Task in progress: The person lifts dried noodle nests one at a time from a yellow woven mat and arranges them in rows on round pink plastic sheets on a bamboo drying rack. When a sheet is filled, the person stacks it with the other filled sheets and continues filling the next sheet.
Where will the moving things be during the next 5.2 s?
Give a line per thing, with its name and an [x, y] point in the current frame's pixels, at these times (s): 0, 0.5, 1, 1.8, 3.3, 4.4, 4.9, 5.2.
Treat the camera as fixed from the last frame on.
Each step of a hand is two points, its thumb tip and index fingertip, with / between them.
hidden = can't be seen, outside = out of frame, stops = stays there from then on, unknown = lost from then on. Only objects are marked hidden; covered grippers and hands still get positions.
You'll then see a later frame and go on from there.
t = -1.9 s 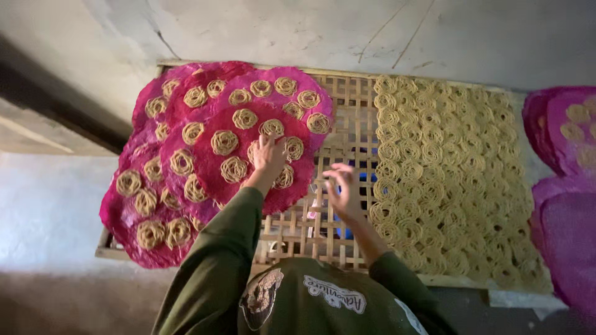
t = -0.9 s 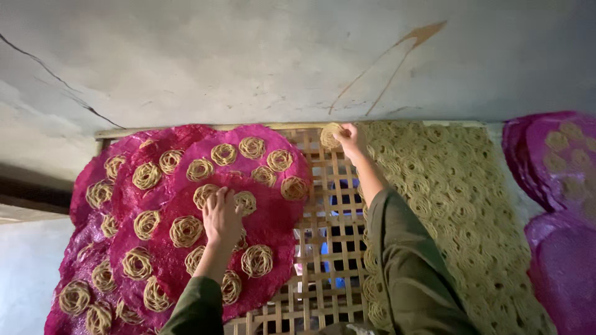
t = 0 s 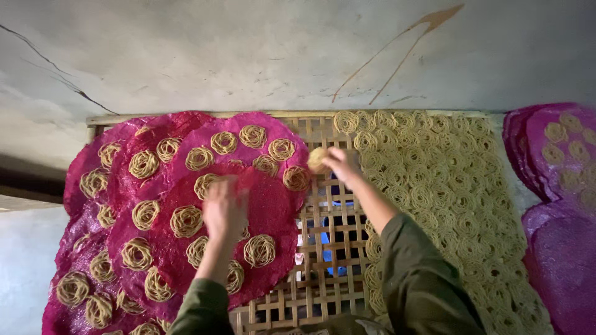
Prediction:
noodle nest: [319, 160] [343, 139] [349, 142] stops
noodle nest: [206, 186] [213, 184] [298, 178] [350, 161] stops
noodle nest: [242, 231] [242, 231] [242, 231] [271, 226] [353, 183] stops
noodle nest: [259, 250] [259, 250] [259, 250] [259, 250] [345, 206] [357, 199] stops
noodle nest: [186, 221] [186, 221] [186, 221] [186, 221] [186, 221] [299, 238] [357, 219] [358, 219]
noodle nest: [198, 251] [198, 251] [198, 251] [198, 251] [198, 251] [198, 251] [224, 252] [223, 251]
left hand: [245, 190]/[234, 179] [212, 186]/[199, 184] [281, 197]/[272, 181] [265, 228]/[264, 222] [216, 238]/[192, 226] [291, 255]/[282, 237] [234, 246]/[217, 229] [225, 242]/[211, 232]
right hand: [321, 160]/[319, 159] [346, 137]/[352, 123] [300, 174]/[296, 173] [298, 220]/[287, 222] [350, 207]/[350, 204] [303, 222]/[297, 224] [360, 212]/[362, 203] [305, 240]/[307, 231]

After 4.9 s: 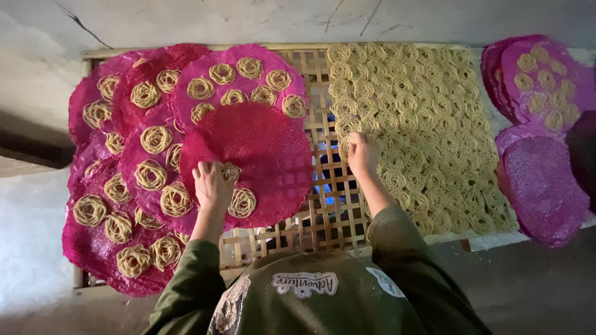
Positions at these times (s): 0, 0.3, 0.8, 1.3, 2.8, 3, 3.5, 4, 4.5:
red round plastic sheet: [246, 165] [246, 165] [246, 165] [279, 171] [256, 188] [307, 193] [552, 173] hidden hidden
noodle nest: [227, 173] [227, 173] [273, 185] [347, 169] hidden hidden hidden hidden [353, 173]
left hand: [234, 179]/[216, 164] [225, 175]/[211, 167] [272, 198]/[258, 179] [240, 210]/[214, 196] [224, 224]/[222, 214] [300, 239]/[298, 222] [364, 218]/[355, 196] [298, 176]/[285, 162] [220, 138]/[201, 138]
right hand: [351, 143]/[352, 132] [301, 167]/[303, 158] [276, 180]/[273, 182] [353, 166]/[357, 161] [336, 200]/[347, 182] [323, 217]/[332, 193] [580, 197]/[569, 186] [549, 196]/[564, 196] [387, 172]/[395, 160]

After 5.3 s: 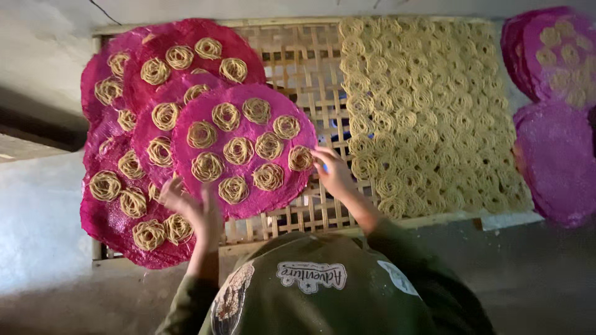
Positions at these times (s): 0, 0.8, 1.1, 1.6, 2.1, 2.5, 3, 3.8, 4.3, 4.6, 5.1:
noodle nest: [300, 158] [371, 189] [366, 196] [367, 196] [367, 196] hidden hidden hidden hidden hidden hidden
noodle nest: [286, 127] [286, 127] [287, 137] [354, 224] [371, 218] hidden hidden hidden hidden hidden hidden
noodle nest: [225, 116] [225, 116] [225, 116] [225, 116] [225, 116] [221, 117] [317, 58] [327, 28] stops
noodle nest: [256, 111] [256, 111] [256, 111] [256, 111] [256, 111] [256, 111] [252, 109] [245, 107] [323, 55] [325, 52] [329, 47]
noodle nest: [269, 145] [269, 145] [269, 145] [269, 145] [269, 145] [269, 145] [269, 145] [269, 145] [269, 145] [263, 154] [311, 94]
left hand: [208, 179]/[184, 175] [283, 131]/[278, 111] [286, 130]/[286, 122] [304, 201]/[300, 179] [266, 157]/[257, 139] [252, 121]/[238, 106] [247, 108]/[222, 93] [256, 103]/[251, 102] [257, 157]/[240, 140] [258, 155]/[250, 153] [240, 135]/[224, 123]
right hand: [315, 162]/[312, 152] [364, 200]/[366, 196] [367, 210]/[367, 199] [359, 222]/[358, 213] [375, 216]/[382, 201] [309, 163]/[309, 154] [314, 58]/[314, 59] [289, 74]/[285, 79] [321, 48]/[319, 39] [311, 58]/[310, 49] [312, 93]/[307, 90]

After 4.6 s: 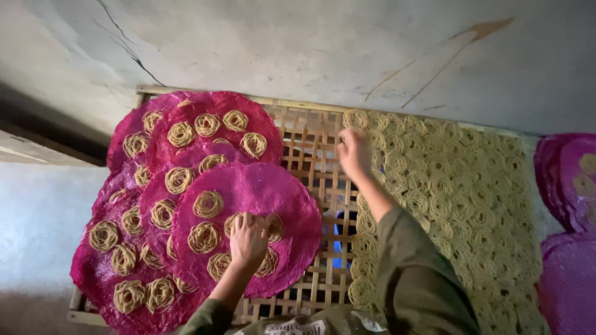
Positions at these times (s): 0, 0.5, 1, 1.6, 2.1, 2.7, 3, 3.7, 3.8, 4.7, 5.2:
noodle nest: [270, 227] [330, 177] [348, 148] [357, 157] stops
noodle nest: [208, 204] [208, 204] [208, 204] [289, 192] [349, 172] [355, 179] stops
noodle nest: [234, 225] [234, 225] [234, 225] [234, 225] [253, 235] [279, 248] [328, 214] [354, 199] stops
noodle nest: [265, 262] [265, 262] [265, 262] [265, 262] [265, 262] [265, 262] [275, 261] [302, 264] [310, 254] [353, 215] [353, 215]
noodle nest: [220, 266] [220, 266] [220, 266] [220, 266] [220, 266] [220, 266] [220, 266] [220, 266] [220, 266] [270, 290] [351, 233]
noodle nest: [204, 237] [204, 237] [204, 237] [204, 237] [204, 237] [204, 237] [204, 237] [204, 237] [204, 237] [204, 237] [220, 239]
left hand: [265, 227]/[258, 223] [250, 209]/[238, 195] [207, 211]/[190, 209] [289, 194]/[280, 181] [263, 226]/[257, 207] [273, 237]/[266, 233] [279, 260]/[273, 237] [294, 273]/[293, 261] [292, 269]/[291, 254] [265, 288]/[263, 280] [223, 246]/[209, 221]
right hand: [336, 144]/[336, 137] [331, 177]/[327, 172] [348, 151]/[350, 134] [291, 179]/[284, 183] [350, 167]/[350, 156] [296, 240]/[282, 242] [331, 209]/[328, 207] [309, 255]/[302, 259] [313, 250]/[308, 252] [285, 277]/[276, 276] [348, 232]/[353, 221]

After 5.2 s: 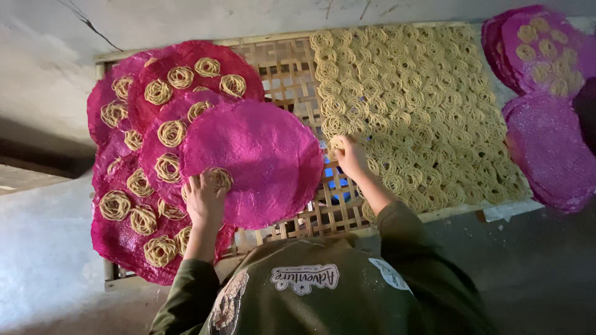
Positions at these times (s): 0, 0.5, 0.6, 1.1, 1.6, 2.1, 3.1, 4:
pink round plastic sheet: [251, 164] [251, 164] [251, 164] [253, 163] [252, 164] [329, 157] hidden hidden
noodle nest: [219, 181] [277, 190] [289, 196] [337, 168] [343, 165] hidden hidden hidden
noodle nest: hidden hidden hidden hidden hidden hidden [273, 150] [317, 172]
left hand: [224, 190]/[203, 170] [270, 195]/[272, 191] [287, 203]/[282, 196] [219, 196]/[192, 182] [201, 185]/[196, 186] [300, 192]/[296, 181] [266, 157]/[255, 145] [306, 174]/[303, 169]
right hand: [335, 149]/[336, 137] [286, 181]/[281, 182] [290, 189]/[285, 190] [342, 164]/[342, 153] [272, 198]/[270, 182] [358, 145]/[350, 143] unknown

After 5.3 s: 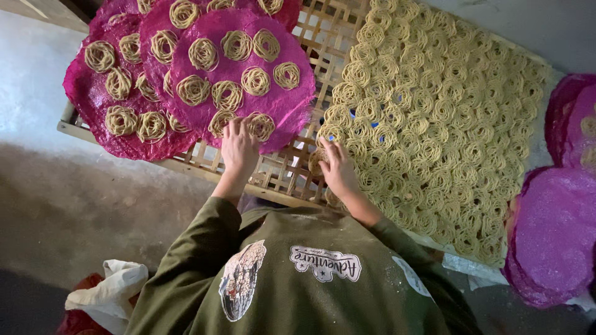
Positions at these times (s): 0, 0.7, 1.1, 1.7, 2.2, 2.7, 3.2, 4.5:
noodle nest: [259, 127] [319, 163] [311, 190] [311, 188] [311, 188] hidden hidden hidden
noodle nest: [255, 81] [255, 81] [255, 81] [255, 77] [321, 89] outside outside outside
noodle nest: [266, 45] [266, 45] [266, 45] [266, 45] [266, 45] [266, 45] [284, 38] [344, 11]
left hand: [255, 136]/[246, 119] [299, 161]/[295, 151] [275, 162]/[275, 154] [271, 99]/[267, 78] [313, 102]/[307, 85] [261, 70]/[252, 53] [290, 56]/[279, 46] [248, 60]/[237, 43]
right hand: [319, 161]/[322, 138] [313, 167]/[308, 171] [312, 186]/[312, 172] [319, 163]/[321, 153] [325, 90]/[318, 96] outside [311, 38]/[307, 50] [348, 21]/[352, 20]

